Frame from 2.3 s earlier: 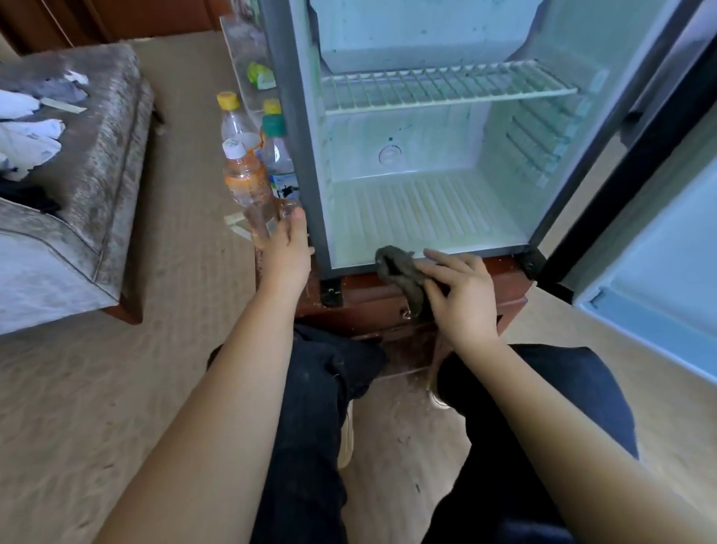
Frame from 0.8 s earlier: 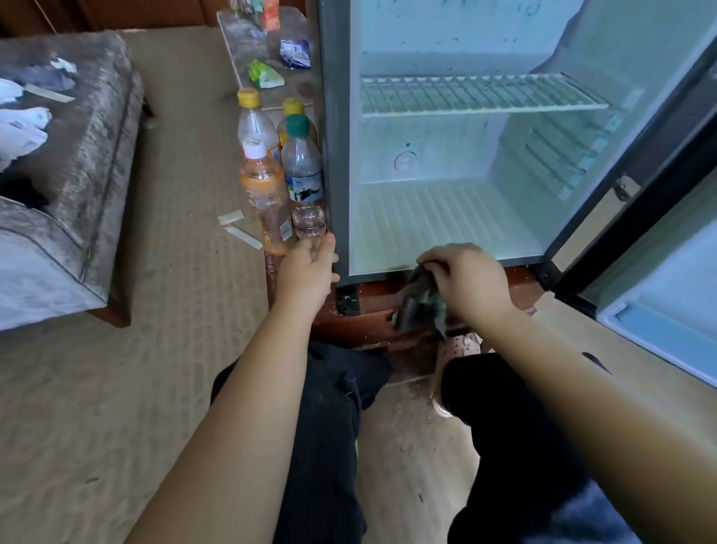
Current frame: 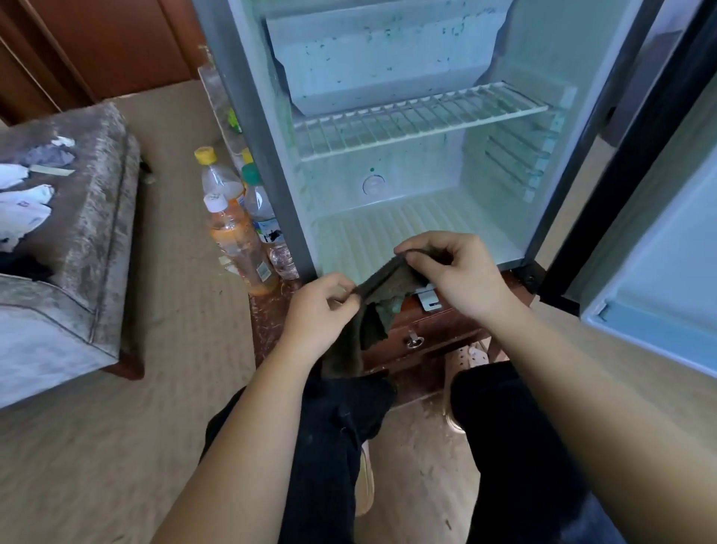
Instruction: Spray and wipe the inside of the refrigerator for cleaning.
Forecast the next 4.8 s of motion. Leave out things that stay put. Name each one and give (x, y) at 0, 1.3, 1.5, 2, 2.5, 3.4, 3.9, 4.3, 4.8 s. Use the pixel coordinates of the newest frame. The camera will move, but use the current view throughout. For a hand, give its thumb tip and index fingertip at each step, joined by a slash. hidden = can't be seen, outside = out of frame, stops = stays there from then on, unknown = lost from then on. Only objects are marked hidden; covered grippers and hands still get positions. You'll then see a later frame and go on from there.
dark grey cleaning cloth: (372, 305) (310, 150) (310, 166) (322, 207) (312, 185) (314, 201) (325, 243) (316, 209) (390, 260)
left hand: (357, 297)/(359, 292) (279, 197)/(255, 183) (283, 193)/(272, 179) (288, 188)/(270, 180) (289, 190)/(272, 178) (284, 194)/(272, 177) (287, 188)/(270, 174) (287, 193)/(277, 181) (304, 266)/(303, 271)
right hand: (407, 253)/(397, 252) (312, 168)/(306, 144) (308, 170)/(305, 143) (316, 227)/(313, 204) (314, 178)/(304, 158) (325, 199)/(306, 186) (336, 243)/(317, 228) (325, 198)/(310, 191) (396, 248)/(385, 231)

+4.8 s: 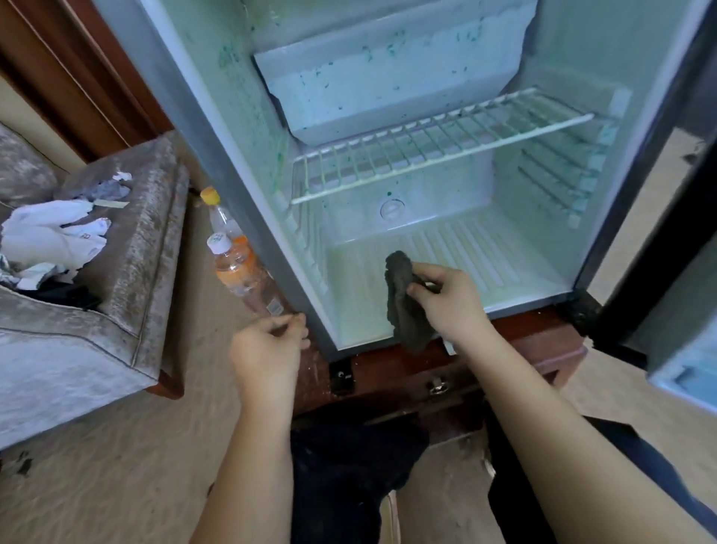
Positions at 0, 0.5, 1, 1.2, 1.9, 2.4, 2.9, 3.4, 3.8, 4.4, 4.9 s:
dark grey cleaning cloth: (404, 301) (499, 238) (480, 211) (493, 195) (529, 204) (530, 201) (571, 228) (470, 254) (458, 251) (484, 255) (479, 242)
left hand: (305, 313)/(305, 317) (494, 223)/(491, 207) (476, 183)/(468, 190) (485, 156)/(476, 166) (530, 191)/(528, 188) (529, 193)/(527, 183) (562, 232)/(571, 222) (476, 213)/(469, 221) (450, 199)/(442, 231) (482, 215)/(469, 206) (489, 206)/(477, 199)
right hand: (411, 287)/(398, 268) (512, 230)/(512, 215) (574, 231)/(593, 197) (575, 231)/(624, 188) (571, 237)/(624, 186) (581, 235)/(623, 186) (593, 246)/(620, 186) (508, 247)/(504, 240) (488, 255)/(492, 244) (513, 227)/(513, 219) (574, 222)/(586, 205)

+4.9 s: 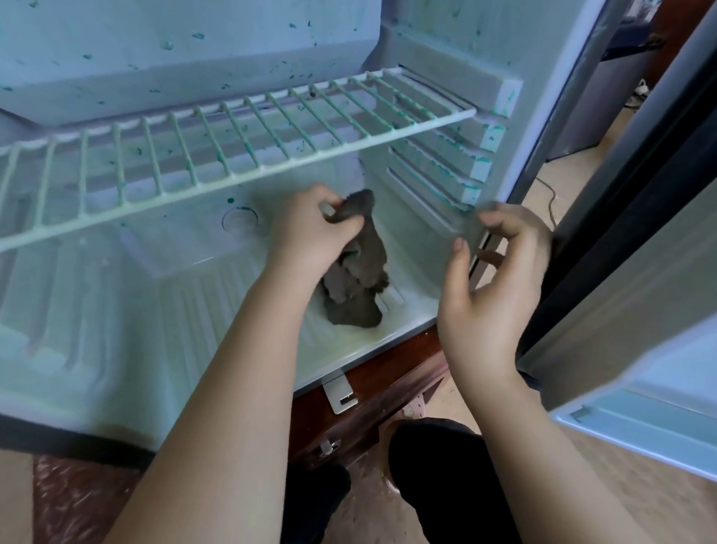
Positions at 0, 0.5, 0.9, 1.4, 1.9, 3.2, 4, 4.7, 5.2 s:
dark grey cleaning cloth: (356, 264) (375, 193) (383, 181) (388, 195) (386, 202) (450, 245) (453, 246) (360, 288) (353, 302)
left hand: (363, 217)/(348, 210) (364, 168)/(357, 147) (387, 177)/(380, 154) (383, 160)/(374, 151) (380, 168)/(389, 154) (448, 209)/(449, 201) (458, 214)/(462, 205) (351, 256)/(369, 227) (302, 273)/(313, 259)
right hand: (464, 245)/(475, 224) (467, 246)/(516, 198) (460, 248)/(529, 193) (458, 250)/(529, 191) (457, 255)/(527, 190) (488, 244)/(520, 199) (484, 248)/(515, 203) (400, 299)/(405, 240) (392, 283)/(405, 288)

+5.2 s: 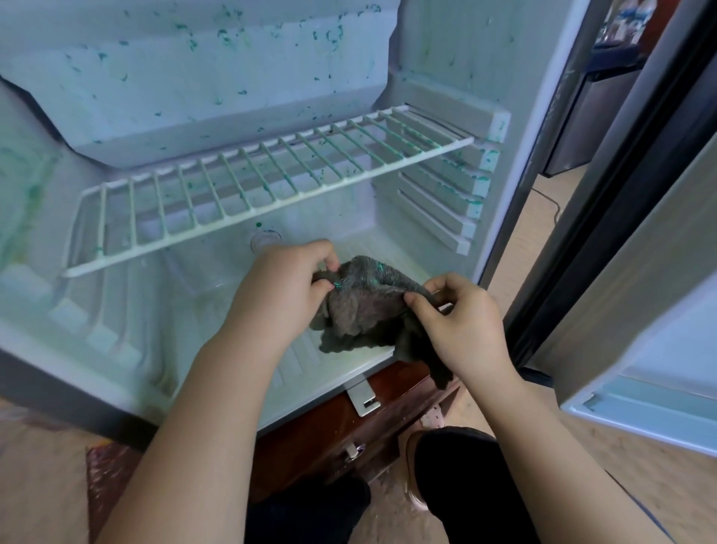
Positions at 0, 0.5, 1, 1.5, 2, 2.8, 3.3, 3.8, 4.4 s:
dark grey cleaning cloth: (373, 308) (422, 272) (469, 245) (456, 237) (375, 220) (381, 174) (395, 152) (426, 181) (387, 280)
left hand: (327, 285)/(336, 271) (419, 275)/(412, 247) (457, 245)/(464, 224) (460, 233)/(452, 213) (361, 200)/(350, 194) (374, 175)/(372, 161) (389, 158)/(392, 144) (417, 188)/(425, 174) (381, 243)/(378, 229)
right hand: (407, 290)/(420, 295) (465, 267)/(448, 242) (489, 276)/(498, 245) (486, 272)/(494, 243) (481, 255)/(525, 213) (480, 252)/(526, 211) (484, 253)/(523, 212) (485, 250)/(524, 207) (497, 264)/(495, 232)

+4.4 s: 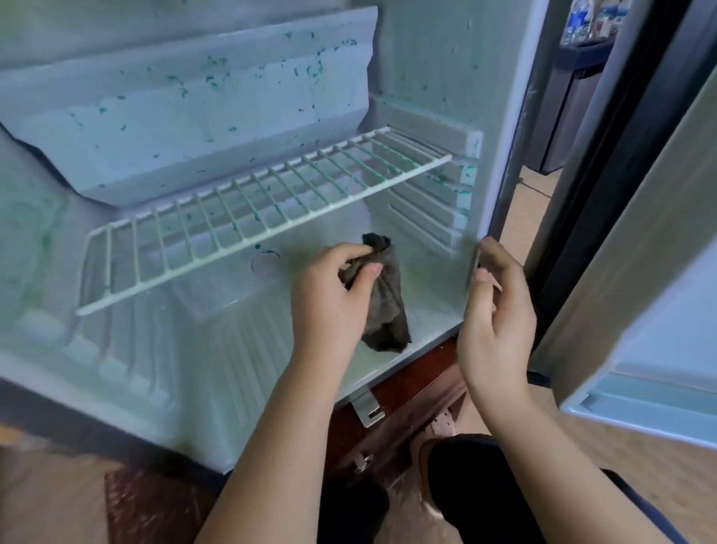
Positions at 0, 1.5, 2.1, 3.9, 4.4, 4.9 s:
dark grey cleaning cloth: (381, 294) (359, 299) (393, 290) hidden (427, 207) (403, 287)
left hand: (372, 259)/(369, 246) (329, 231)/(339, 231) (416, 298)/(402, 265) unknown
right hand: (484, 273)/(481, 241) (375, 318)/(385, 318) (409, 256)/(413, 251) unknown

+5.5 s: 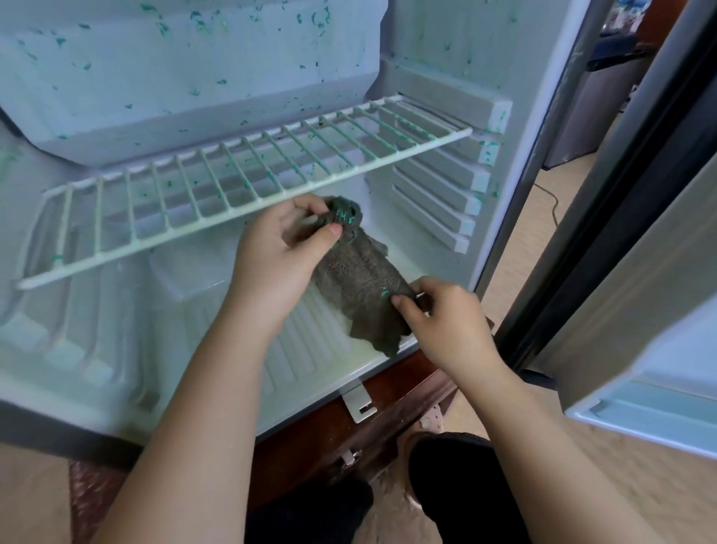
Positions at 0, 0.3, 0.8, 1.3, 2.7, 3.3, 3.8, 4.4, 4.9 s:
dark grey cleaning cloth: (361, 278) (392, 291) (411, 245) (464, 204) (469, 237) (467, 237) (477, 223) (485, 224) (492, 214)
left hand: (333, 229)/(329, 216) (379, 267)/(384, 257) (404, 228)/(399, 223) (445, 214)/(463, 189) (466, 191)/(468, 186) (455, 188)/(462, 178) (476, 207)/(466, 187) (471, 204)/(478, 202) (478, 185)/(485, 180)
right hand: (394, 294)/(401, 303) (411, 272)/(402, 265) (453, 259)/(440, 233) (488, 263)/(533, 206) (484, 256)/(520, 206) (482, 256)/(519, 207) (485, 255)/(519, 207) stops

